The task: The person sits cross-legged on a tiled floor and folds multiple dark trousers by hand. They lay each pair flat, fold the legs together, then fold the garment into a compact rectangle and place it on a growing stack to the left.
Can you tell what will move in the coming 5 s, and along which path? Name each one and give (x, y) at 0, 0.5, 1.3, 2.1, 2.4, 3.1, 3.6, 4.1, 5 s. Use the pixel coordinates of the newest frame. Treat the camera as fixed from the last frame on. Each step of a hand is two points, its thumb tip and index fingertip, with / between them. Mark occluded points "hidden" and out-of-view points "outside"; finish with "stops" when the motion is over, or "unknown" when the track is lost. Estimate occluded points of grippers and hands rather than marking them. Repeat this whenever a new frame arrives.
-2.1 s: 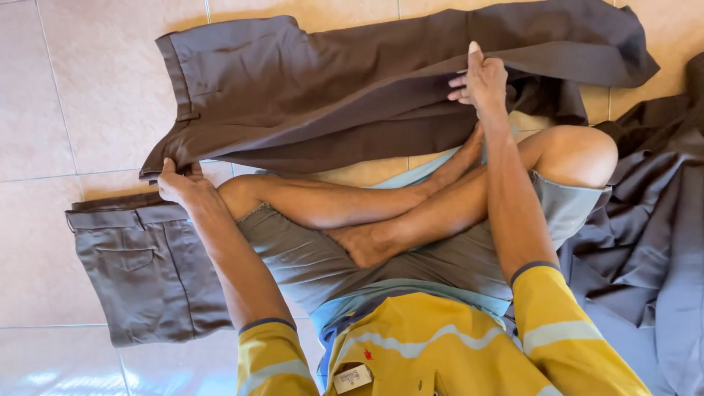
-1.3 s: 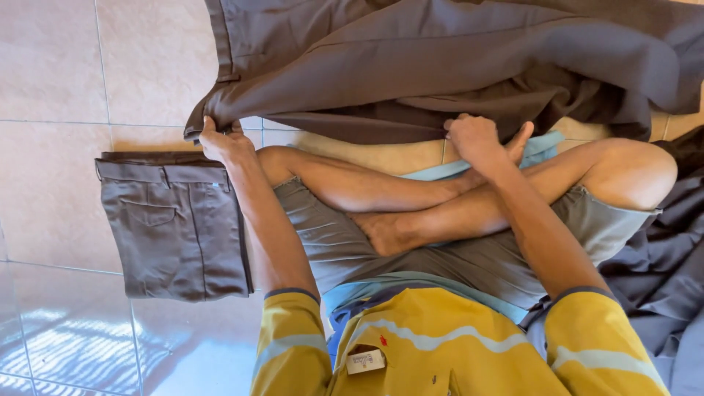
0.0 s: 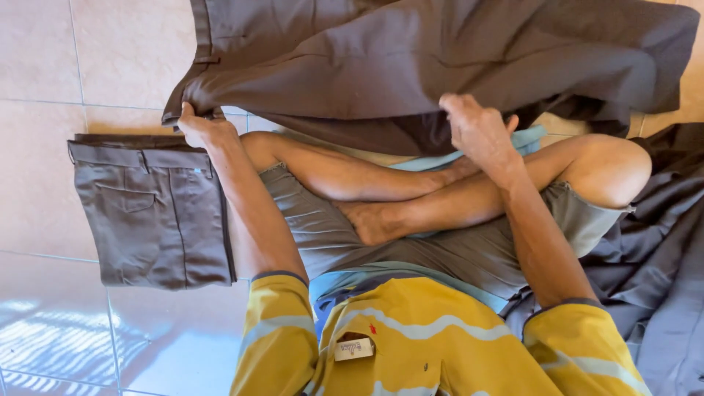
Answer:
dark brown trousers: (412, 64) (409, 74) (430, 51) (363, 27) (339, 36) (331, 55) outside (352, 31) (349, 16)
left hand: (186, 104)/(188, 105) (179, 104)/(188, 110) (201, 93)/(167, 123) (262, 24)/outside (194, 32)/outside (211, 76)/(215, 57) outside (281, 90)/(284, 79) (355, 95)/(352, 88)
right hand: (459, 115)/(448, 104) (434, 148)/(423, 140) (481, 85)/(481, 73) (496, 65)/(510, 31) (497, 97)/(493, 81) (481, 104)/(492, 50) outside (485, 95)/(491, 86) (499, 72)/(506, 74)

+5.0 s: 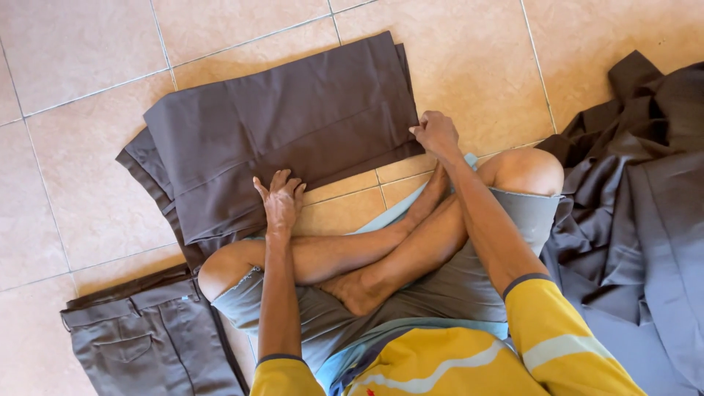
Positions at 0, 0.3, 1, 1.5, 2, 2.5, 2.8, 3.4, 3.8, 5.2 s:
dark brown trousers: (275, 130) (274, 134) (274, 143) (278, 139) (280, 140) (254, 151) (262, 150) (308, 133) (315, 128) (295, 135)
left hand: (303, 186)/(299, 182) (303, 187)/(302, 185) (306, 185)/(297, 177) (299, 188)/(274, 169) (302, 183)/(277, 163) (320, 189)/(304, 166) (319, 188)/(307, 170) (314, 192)/(285, 171) (314, 193)/(281, 171) (379, 137)/(357, 141)
right hand: (415, 130)/(421, 129) (421, 121)/(424, 121) (423, 127)/(429, 125) (425, 116)/(434, 121) (442, 107)/(447, 105) (383, 109)/(379, 105) (390, 122)/(397, 119) (428, 114)/(449, 91) (436, 116)/(444, 96) (449, 98)/(468, 99)

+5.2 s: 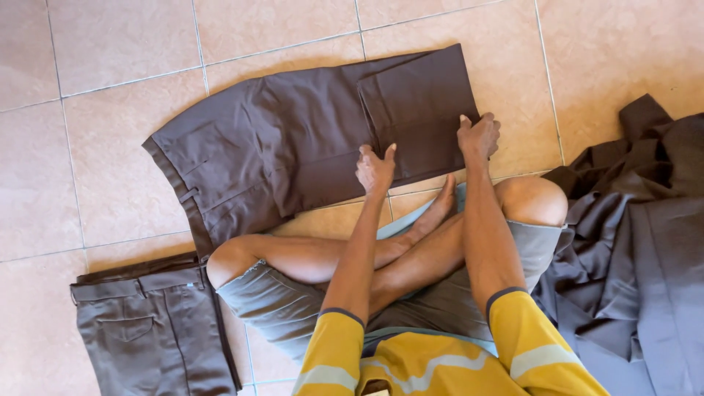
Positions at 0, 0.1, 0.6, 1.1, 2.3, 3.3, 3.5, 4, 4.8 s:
dark brown trousers: (313, 137) (313, 136) (304, 140) (320, 133) (329, 137) (315, 137) (333, 131) (348, 132) (343, 139)
left hand: (393, 148)/(372, 150) (392, 148)/(381, 148) (313, 174)/(304, 174) (319, 169)/(294, 150) (333, 158)/(324, 160) (357, 195)/(364, 190) (384, 193)/(387, 192) (291, 177)/(288, 182) (292, 161)/(283, 160)
right hand: (465, 117)/(483, 120) (468, 113)/(483, 119) (432, 120)/(440, 117) (456, 119)/(467, 120) (471, 102)/(483, 105) (381, 152)/(394, 161) (406, 138)/(418, 133) (417, 132)/(427, 132) (408, 140)/(421, 139)

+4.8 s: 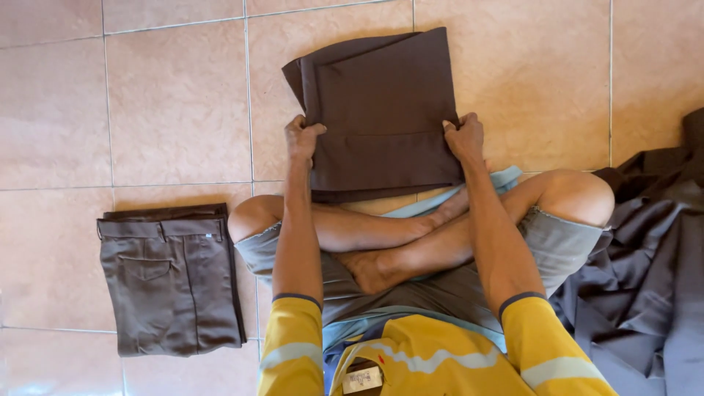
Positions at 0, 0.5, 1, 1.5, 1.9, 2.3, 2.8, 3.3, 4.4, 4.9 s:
dark brown trousers: (380, 113) (243, 97) (368, 100) (381, 104) (384, 97) (399, 94) (402, 102) (405, 101) (401, 95) (360, 98)
left hand: (325, 130)/(316, 128) (283, 55)/(286, 14) (390, 171)/(385, 156) (355, 167)/(345, 165) (365, 175)/(360, 175) (315, 156)/(308, 155) (382, 204)/(381, 203) (359, 163)/(357, 168) (373, 159)/(341, 152) (308, 141)/(284, 128)
right hand: (446, 123)/(460, 124) (438, 126)/(454, 130) (449, 123)/(455, 126) (441, 132)/(441, 135) (430, 145)/(439, 141) (466, 127)/(490, 113) (434, 134)/(455, 109) (423, 147)/(433, 118) (397, 188)/(407, 167) (432, 121)/(456, 116)

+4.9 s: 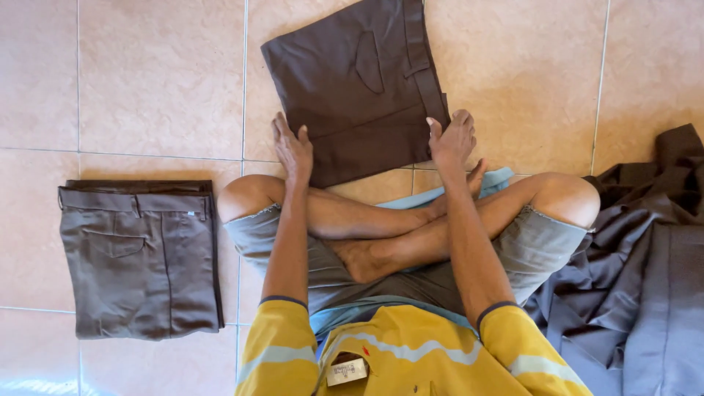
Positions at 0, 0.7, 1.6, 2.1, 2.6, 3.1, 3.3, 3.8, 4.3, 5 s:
dark brown trousers: (361, 88) (371, 100) (369, 93) (376, 98) (382, 94) (357, 94) (312, 88) (42, 227) (108, 272) (110, 258)
left hand: (303, 128)/(279, 111) (309, 121)/(286, 122) (341, 121)/(321, 99) (332, 131)/(293, 124) (329, 127)/(309, 120) (300, 121)/(285, 110) (245, 127)/(246, 121) outside (131, 322)/(135, 337) (148, 312)/(123, 350)
right hand: (431, 120)/(454, 117) (433, 103)/(451, 110) (383, 130)/(396, 97) (421, 112)/(454, 109) (429, 107)/(449, 104) (418, 80)/(420, 75) (382, 55)/(382, 49) (75, 129)/(70, 118) (132, 213)/(121, 198) (149, 209)/(128, 179)

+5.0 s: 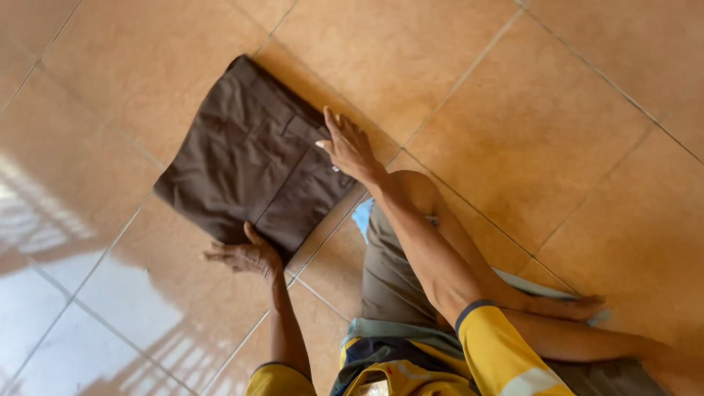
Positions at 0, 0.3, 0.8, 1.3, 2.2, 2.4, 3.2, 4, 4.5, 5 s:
dark brown trousers: (259, 160) (312, 184) stops
left hand: (248, 223)/(211, 243) (292, 191)/(252, 187) (652, 240)/(669, 188) outside outside outside outside (699, 388)/outside (623, 286)/(636, 283) (563, 226)/(518, 208)
right hand: (320, 142)/(325, 106) (433, 126)/(457, 92) outside outside outside outside outside outside outside (627, 294)/(677, 282)

